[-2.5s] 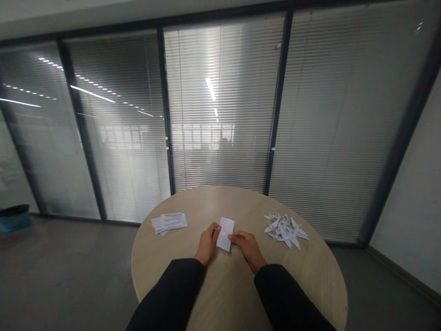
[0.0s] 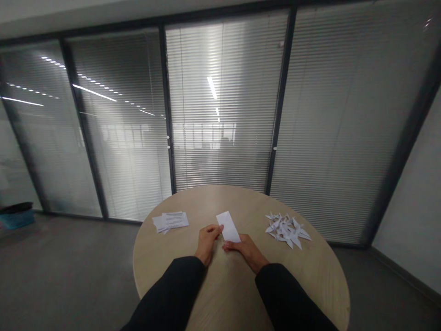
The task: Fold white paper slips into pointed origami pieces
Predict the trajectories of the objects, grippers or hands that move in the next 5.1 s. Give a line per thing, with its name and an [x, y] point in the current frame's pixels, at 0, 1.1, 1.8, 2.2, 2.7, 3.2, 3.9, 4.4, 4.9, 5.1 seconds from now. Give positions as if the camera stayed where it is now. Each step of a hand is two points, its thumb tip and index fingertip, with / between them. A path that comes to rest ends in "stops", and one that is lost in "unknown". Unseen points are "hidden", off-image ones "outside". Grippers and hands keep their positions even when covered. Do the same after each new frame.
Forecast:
white printed paper slip: [228, 227] [224, 229] [223, 234] [227, 230] [231, 236] [233, 236] [231, 235] [233, 235] [230, 230] [229, 232]
left hand: [224, 225]/[223, 232] [221, 223]/[225, 226] [223, 227]/[226, 228] [228, 230]/[230, 231] [226, 226]/[236, 235] [235, 238]/[236, 236] [232, 237]/[235, 237] [233, 236]/[237, 234] [229, 226]/[228, 225] [227, 226]/[227, 226]
right hand: [225, 243]/[225, 245] [225, 241]/[224, 238] [226, 247]/[224, 239] [230, 236]/[229, 237] [233, 232]/[236, 230] [233, 231]/[234, 228] [231, 229]/[230, 228] [232, 227]/[232, 229] stops

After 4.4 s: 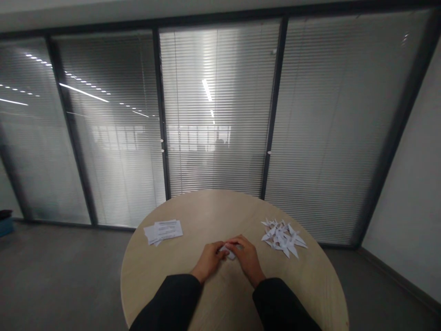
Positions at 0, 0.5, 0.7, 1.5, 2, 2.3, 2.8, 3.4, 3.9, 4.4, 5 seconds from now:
white printed paper slip: [228, 251] [225, 245] [224, 247] [219, 253] [217, 252] [220, 249] [222, 252] [223, 255] [218, 251] [221, 254] [225, 256]
left hand: [228, 252]/[233, 249] [224, 241]/[223, 239] [222, 241]/[222, 240] [215, 240]/[218, 243] [216, 238]/[217, 244] [217, 241]/[218, 245] [219, 244]/[219, 252] [221, 247]/[221, 255] [214, 242]/[215, 253] [217, 244]/[217, 241] [224, 251]/[225, 252]
right hand: [227, 242]/[227, 244] [231, 240]/[231, 241] [230, 242]/[230, 243] [224, 250]/[225, 251] [224, 250]/[225, 252] [227, 248]/[227, 250] [225, 247]/[222, 247] [224, 249]/[222, 253] [224, 250]/[223, 254] [222, 253]/[224, 258] [229, 244]/[230, 249]

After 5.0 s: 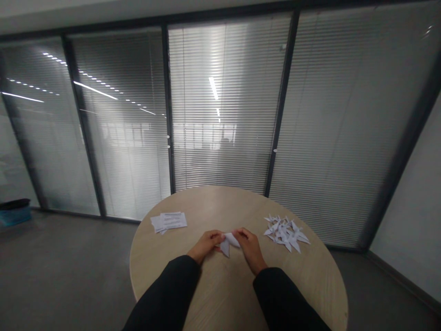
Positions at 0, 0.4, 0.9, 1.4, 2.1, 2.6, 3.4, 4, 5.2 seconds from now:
white printed paper slip: [228, 242] [229, 250] [231, 252] [230, 248] [224, 238] [223, 238] [227, 237] [230, 240] [227, 245]
left hand: [227, 236]/[228, 239] [230, 246]/[232, 240] [233, 251]/[234, 240] [231, 244]/[230, 238] [225, 232]/[223, 231] [224, 230]/[223, 233] [224, 239]/[227, 233] [225, 240]/[226, 234] [227, 238]/[225, 240]
right hand: [232, 231]/[233, 236] [234, 230]/[233, 234] [231, 234]/[229, 238] [231, 232]/[227, 231] [228, 234]/[224, 230] [227, 234]/[224, 232] [230, 233]/[228, 231] [231, 232]/[229, 233] [230, 236]/[231, 242]

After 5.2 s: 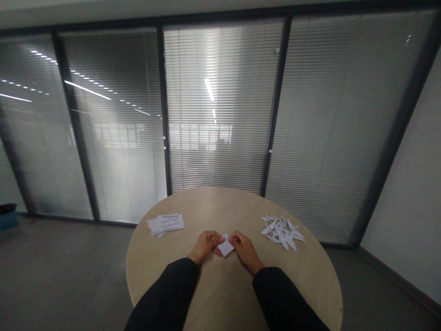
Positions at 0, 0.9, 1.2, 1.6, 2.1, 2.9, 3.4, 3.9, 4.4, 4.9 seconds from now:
white printed paper slip: [226, 246] [228, 244] [231, 243] [233, 244] [227, 243] [221, 240] [224, 245] [222, 242] [222, 235] [226, 238]
left hand: [226, 238]/[223, 241] [224, 235]/[228, 233] [225, 237]/[229, 231] [226, 240]/[229, 232] [227, 241]/[229, 240] [222, 232]/[217, 230] [226, 236]/[224, 232] [227, 235]/[225, 232] [220, 231]/[222, 230] [220, 235]/[222, 230]
right hand: [229, 237]/[230, 243] [231, 234]/[228, 228] [234, 232]/[230, 230] [235, 231]/[230, 229] [229, 234]/[225, 235] [224, 241]/[225, 247] [223, 244]/[225, 248] [224, 241]/[226, 247] [230, 234]/[230, 236] [237, 231]/[233, 231]

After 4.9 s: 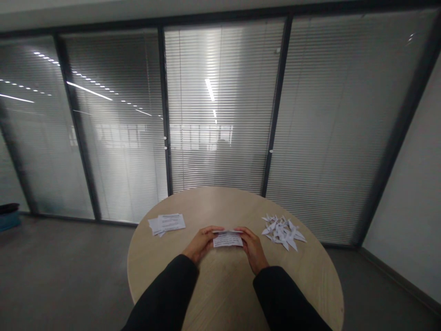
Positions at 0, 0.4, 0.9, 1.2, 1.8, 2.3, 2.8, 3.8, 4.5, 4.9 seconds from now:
white printed paper slip: [227, 238] [226, 245] [226, 245] [225, 240] [225, 237] [221, 235] [224, 241] [224, 240] [218, 230] [219, 229]
left hand: [221, 234]/[223, 230] [225, 236]/[221, 237] [225, 237]/[226, 239] [221, 232]/[220, 234] [216, 226]/[216, 233] [213, 224]/[213, 233] [215, 226]/[217, 236] unknown
right hand: [239, 230]/[235, 231] [232, 235]/[233, 237] [228, 237]/[228, 239] [232, 233]/[231, 236] [236, 230]/[235, 233] [237, 233]/[236, 221] [231, 237]/[228, 233] [233, 238]/[233, 219] [222, 250]/[215, 244] [220, 250]/[215, 241]

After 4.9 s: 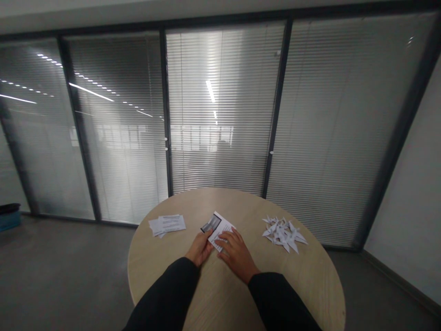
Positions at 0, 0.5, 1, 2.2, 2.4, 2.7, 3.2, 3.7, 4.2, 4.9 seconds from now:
white printed paper slip: [218, 231] [219, 228] [224, 231] [227, 236] [227, 236] [227, 236] [227, 236] stops
left hand: [215, 229]/[218, 227] [213, 228]/[217, 225] [219, 229]/[223, 228] [226, 238]/[224, 228] [226, 237]/[226, 229] [222, 232]/[223, 229] [218, 227]/[218, 229] [215, 225]/[218, 227] [214, 224]/[218, 226] [211, 224]/[211, 230]
right hand: [219, 252]/[214, 243] [223, 242]/[221, 243] [230, 236]/[231, 240] [226, 242]/[226, 238] [225, 242]/[225, 239] [225, 242]/[225, 239] [225, 243]/[225, 238] [226, 243]/[226, 238] [226, 243]/[225, 238] [223, 245]/[221, 241]

